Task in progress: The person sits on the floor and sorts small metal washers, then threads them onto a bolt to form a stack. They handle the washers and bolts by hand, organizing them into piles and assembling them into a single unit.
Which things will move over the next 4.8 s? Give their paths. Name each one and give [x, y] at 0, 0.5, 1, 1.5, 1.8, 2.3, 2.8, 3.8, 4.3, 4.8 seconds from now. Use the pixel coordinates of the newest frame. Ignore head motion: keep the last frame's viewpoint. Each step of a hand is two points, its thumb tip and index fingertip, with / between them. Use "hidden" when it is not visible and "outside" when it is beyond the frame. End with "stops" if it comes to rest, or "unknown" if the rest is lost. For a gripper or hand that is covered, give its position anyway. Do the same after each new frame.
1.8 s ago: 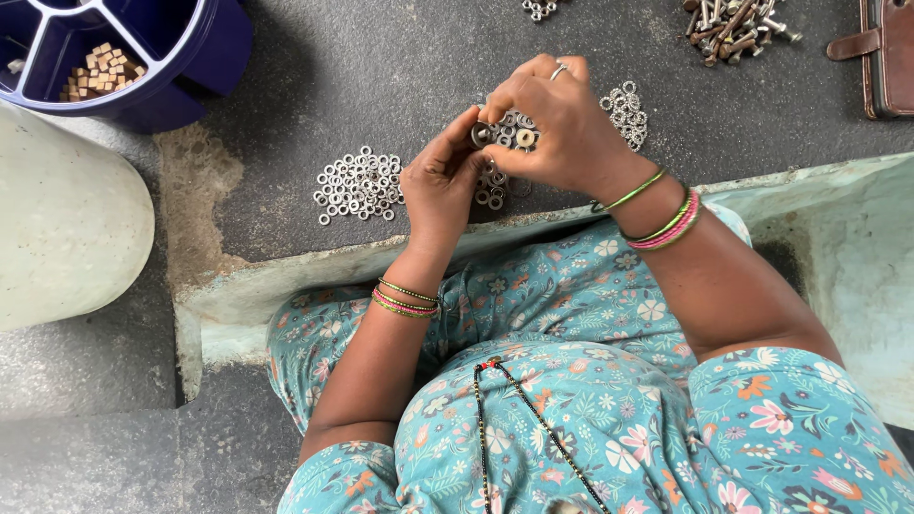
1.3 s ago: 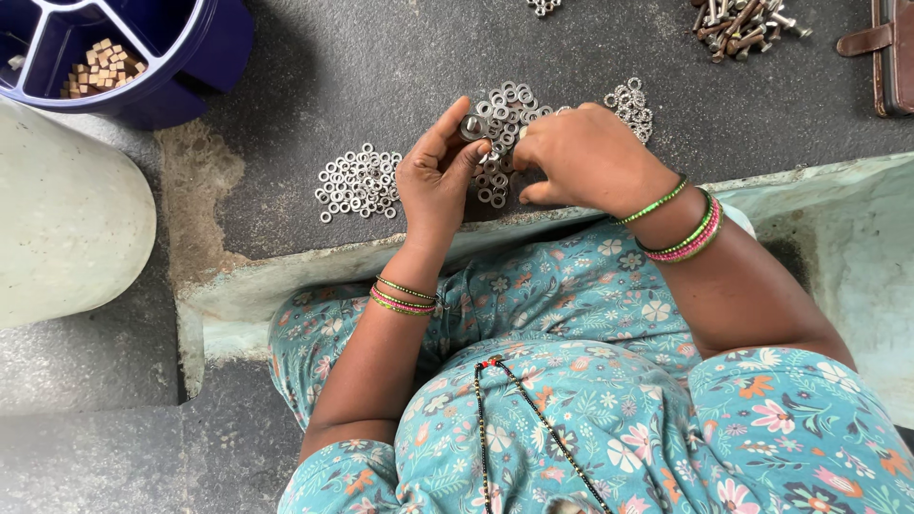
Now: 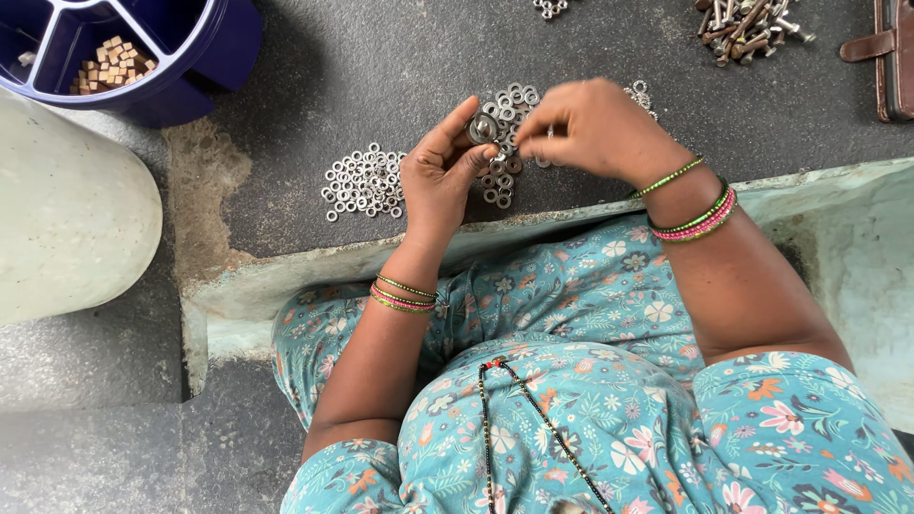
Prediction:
bolt with washer stack: [483, 128] [481, 127] [490, 131] [490, 135] [495, 141] [509, 152] [507, 148] [496, 135] stops
left hand: [493, 149]/[473, 101] [490, 148]/[471, 102] [499, 150]/[484, 105] [500, 150]/[488, 104] [506, 157]/[494, 109] [524, 170]/[518, 135] [520, 160]/[513, 126] [506, 151]/[490, 110] stops
right hand: [524, 150]/[521, 136] [523, 161]/[524, 147] [507, 127]/[511, 114] [503, 139]/[501, 123] [505, 152]/[496, 128] [530, 159]/[521, 149] [519, 155]/[520, 140] [536, 122]/[534, 107] [582, 213]/[578, 191] [513, 137]/[510, 125]

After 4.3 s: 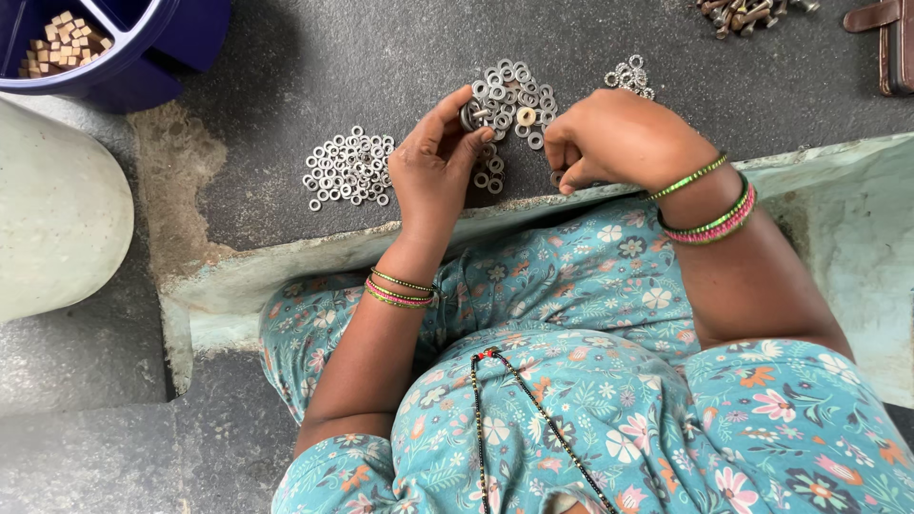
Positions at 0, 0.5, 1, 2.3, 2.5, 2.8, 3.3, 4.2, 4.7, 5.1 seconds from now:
bolt with washer stack: [471, 116] [472, 121] [433, 101] [463, 109] [457, 107] [439, 102] [437, 102] [456, 109] stops
left hand: [483, 132]/[465, 89] [485, 136]/[471, 93] [452, 117]/[426, 76] [476, 130]/[457, 83] [473, 126]/[449, 81] [455, 118]/[429, 78] [452, 118]/[426, 77] [472, 127]/[446, 80] [477, 132]/[446, 76] [465, 124]/[441, 75]
right hand: [569, 193]/[564, 171] [493, 117]/[490, 104] [468, 149]/[474, 136] [478, 107]/[474, 90] [497, 80]/[497, 63] [532, 92]/[518, 85] [504, 110]/[506, 80] [477, 99]/[475, 83] [467, 101]/[464, 75] [480, 89]/[479, 78]

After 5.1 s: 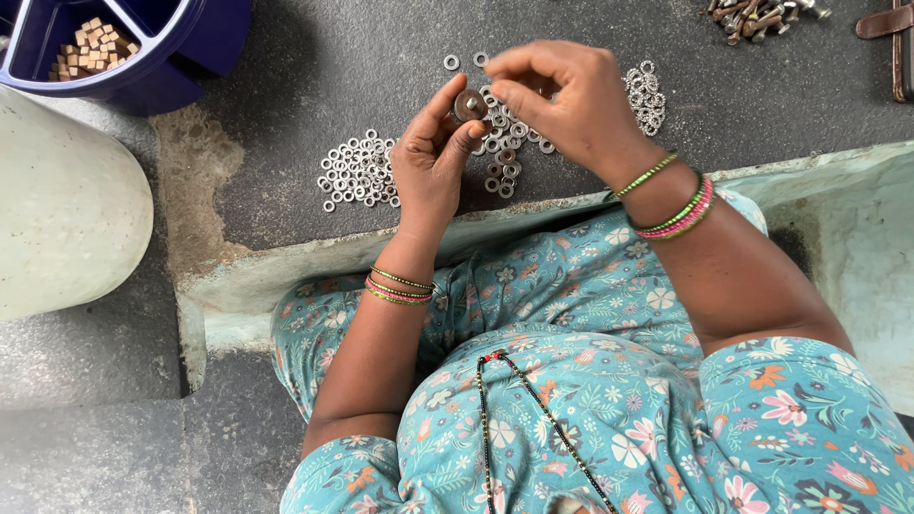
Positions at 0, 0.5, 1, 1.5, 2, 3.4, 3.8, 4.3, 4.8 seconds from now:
bolt with washer stack: [470, 106] [466, 107] [463, 108] [490, 117] [486, 116] [474, 116] [447, 104] [473, 113] [485, 113]
left hand: [482, 127]/[460, 78] [477, 125]/[452, 79] [474, 124]/[448, 81] [500, 139]/[481, 89] [496, 138]/[478, 89] [484, 133]/[465, 88] [462, 123]/[435, 78] [484, 132]/[462, 87] [497, 135]/[476, 88]
right hand: [499, 92]/[498, 82] [502, 173]/[506, 164] [484, 174]/[491, 155] [503, 129]/[507, 103] [497, 132]/[495, 104] [498, 133]/[487, 90] [510, 168]/[511, 149] [512, 120]/[511, 92] [515, 100]/[516, 86]

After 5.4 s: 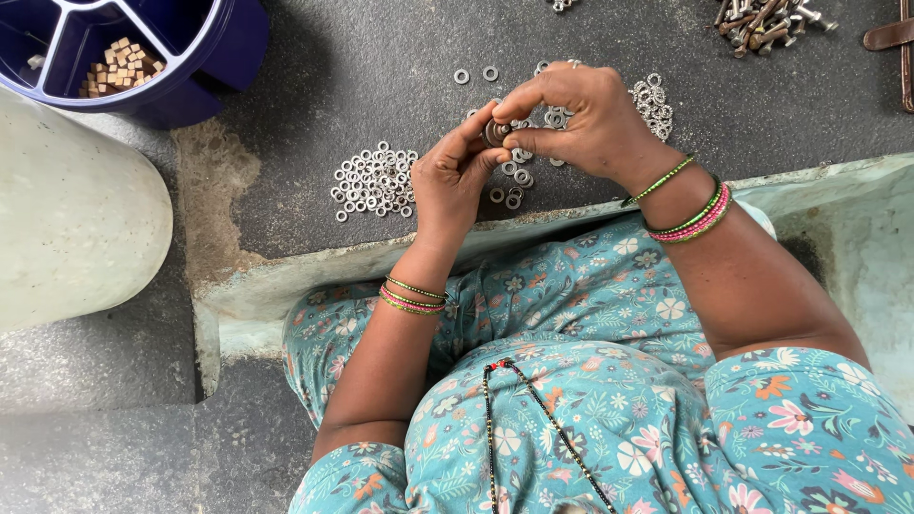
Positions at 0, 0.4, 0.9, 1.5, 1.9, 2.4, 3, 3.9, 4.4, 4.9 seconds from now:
bolt with washer stack: [497, 131] [485, 126] [488, 126] [499, 137] [489, 154] [481, 156] [483, 177] [475, 177] [473, 173] [477, 165]
cream-colored thick washer: [547, 136] [547, 136] [540, 137] [501, 135] [492, 145] [484, 144] [487, 168] [482, 171] [481, 165] [484, 157]
left hand: [506, 151]/[490, 107] [496, 148]/[478, 102] [501, 148]/[482, 101] [503, 154]/[495, 103] [493, 167]/[488, 139] [499, 181]/[477, 139] [468, 191]/[479, 155] [471, 179]/[474, 154] [469, 174]/[471, 151] [457, 175]/[471, 146]
right hand: [510, 141]/[502, 112] [539, 123]/[524, 95] [537, 143]/[541, 126] [505, 149]/[505, 124] [499, 165]/[490, 136] [494, 154]/[489, 141] [573, 11]/outside [500, 168]/[491, 153] [494, 157]/[490, 148] [486, 164]/[518, 146]

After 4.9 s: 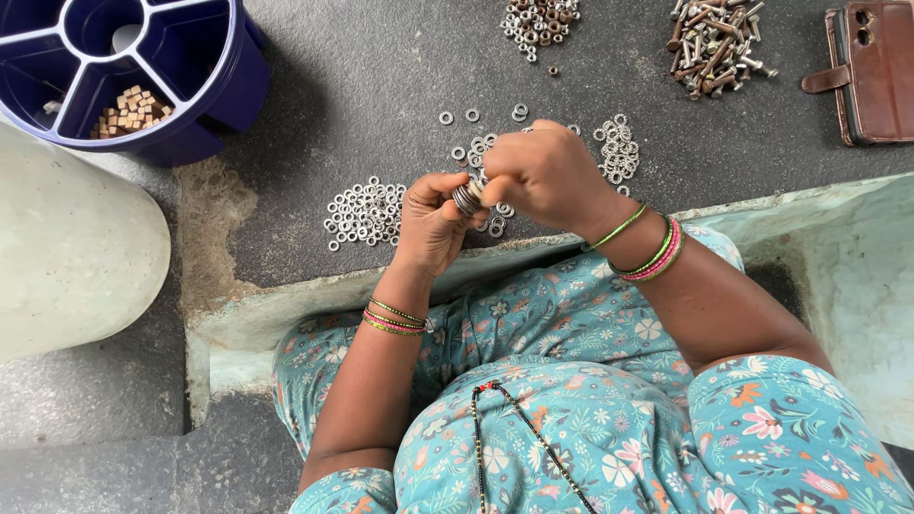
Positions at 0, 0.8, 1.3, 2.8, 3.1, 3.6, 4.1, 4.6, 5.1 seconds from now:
bolt with washer stack: [468, 197] [475, 193] [467, 187] [472, 183] [478, 184] [414, 144] [377, 120] stops
left hand: [451, 206]/[463, 180] [455, 202]/[470, 178] [445, 196]/[463, 172] [452, 183]/[472, 169] [465, 184]/[471, 171] [381, 156]/[403, 121] [369, 170]/[369, 120] [488, 197]/[488, 175] [503, 192]/[510, 175]
right hand: [477, 195]/[506, 180] [501, 188]/[499, 176] [488, 185]/[483, 167] [493, 187]/[498, 174] [500, 178]/[501, 176] [682, 57]/[699, 63] [704, 44]/[716, 52] [490, 194]/[501, 176] [603, 181]/[603, 145]

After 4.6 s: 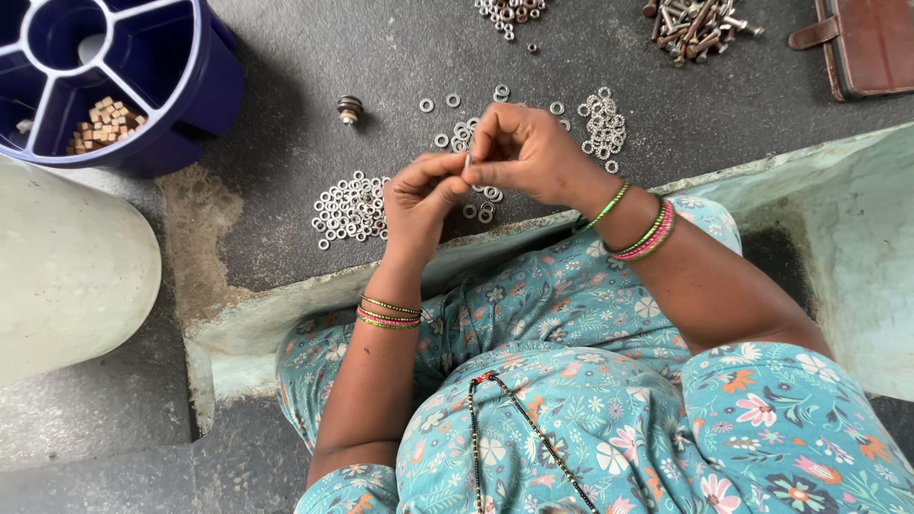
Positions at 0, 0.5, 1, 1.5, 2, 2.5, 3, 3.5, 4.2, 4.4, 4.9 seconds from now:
thin silver bolt: [468, 163] [479, 167] [484, 169] [495, 178] [496, 176] [495, 175] [488, 159] [490, 163] [472, 160] stops
small toothed lock washer: hidden hidden hidden hidden [603, 110] [612, 57] [497, 154] [500, 162] [475, 159] hidden hidden
left hand: [469, 181]/[467, 159] [483, 175]/[490, 156] [491, 178]/[494, 160] [501, 186]/[503, 170] [500, 184]/[504, 169] [500, 183]/[502, 168] [483, 169]/[475, 155] [486, 170]/[480, 162] [479, 167]/[471, 147] stops
right hand: [469, 178]/[480, 159] [590, 155]/[588, 117] [596, 134]/[602, 105] [610, 100]/[606, 82] [612, 109]/[602, 95] [615, 58]/[609, 46] [508, 145]/[493, 139] [507, 156]/[496, 150] [482, 156]/[482, 150] [504, 147]/[501, 132] [608, 124]/[616, 93]

